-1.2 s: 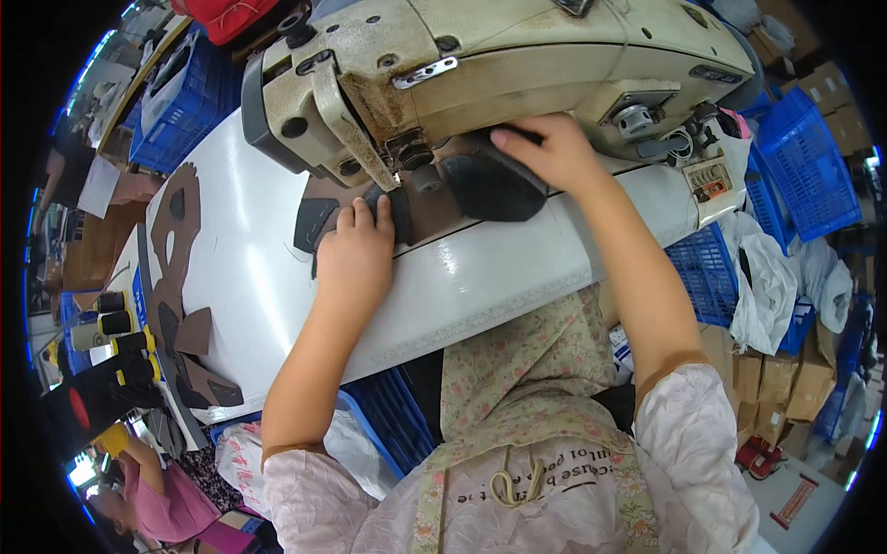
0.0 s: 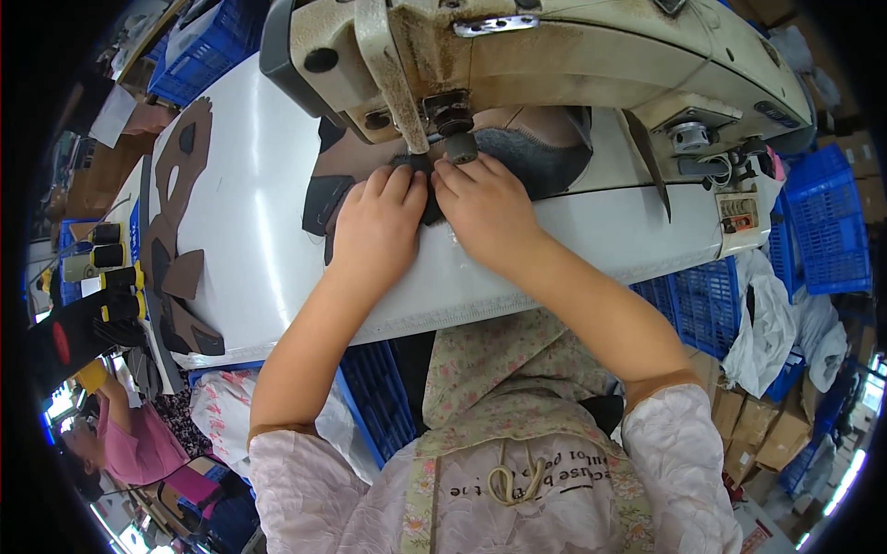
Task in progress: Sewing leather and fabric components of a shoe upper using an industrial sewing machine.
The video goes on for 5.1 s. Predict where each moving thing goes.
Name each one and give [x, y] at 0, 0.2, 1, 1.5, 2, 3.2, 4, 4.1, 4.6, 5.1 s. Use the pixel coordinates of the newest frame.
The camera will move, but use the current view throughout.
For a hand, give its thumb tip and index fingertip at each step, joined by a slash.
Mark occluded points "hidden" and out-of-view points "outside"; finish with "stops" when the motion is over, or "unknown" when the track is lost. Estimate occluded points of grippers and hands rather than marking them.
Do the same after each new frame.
brown and black shoe upper: [432, 169] [429, 167] [430, 174] [430, 172] [429, 171] [427, 173] [430, 167] [429, 166] [429, 159] [428, 151]
left hand: [404, 212]/[422, 170] [398, 216]/[424, 169] [400, 200]/[411, 165] [398, 205]/[413, 167] [397, 204]/[414, 167] [390, 206]/[412, 175] [398, 214]/[415, 184] [399, 211]/[418, 180] [385, 215]/[407, 185] [387, 200]/[408, 180]

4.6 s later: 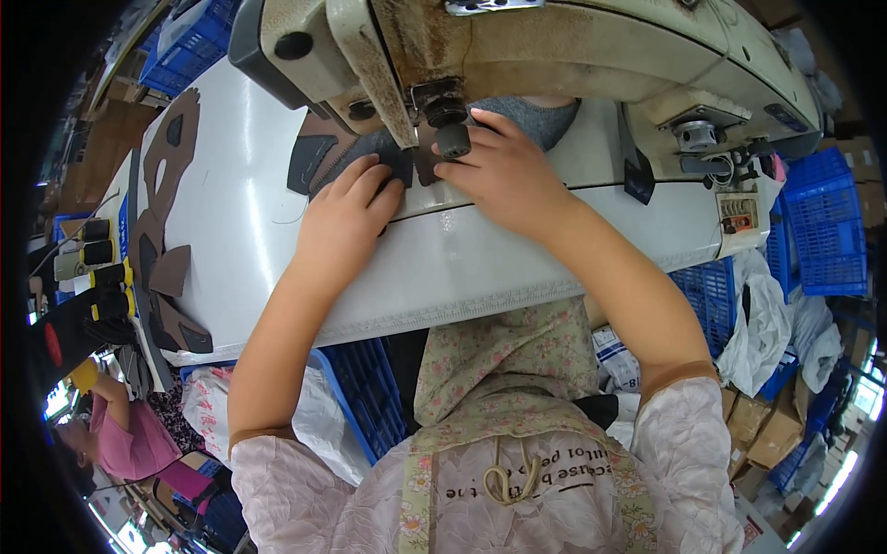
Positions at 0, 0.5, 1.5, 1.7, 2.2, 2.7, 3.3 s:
brown and black shoe upper: [421, 150] [420, 141] [406, 115] stops
left hand: [374, 208]/[398, 177] [376, 192]/[399, 172] [374, 164]/[390, 147] [374, 162]/[391, 145] [384, 155]/[397, 142] [383, 159]/[394, 149] [381, 160]/[392, 150]
right hand: [459, 179]/[443, 172] [450, 171]/[440, 164] [444, 136]/[432, 132] stops

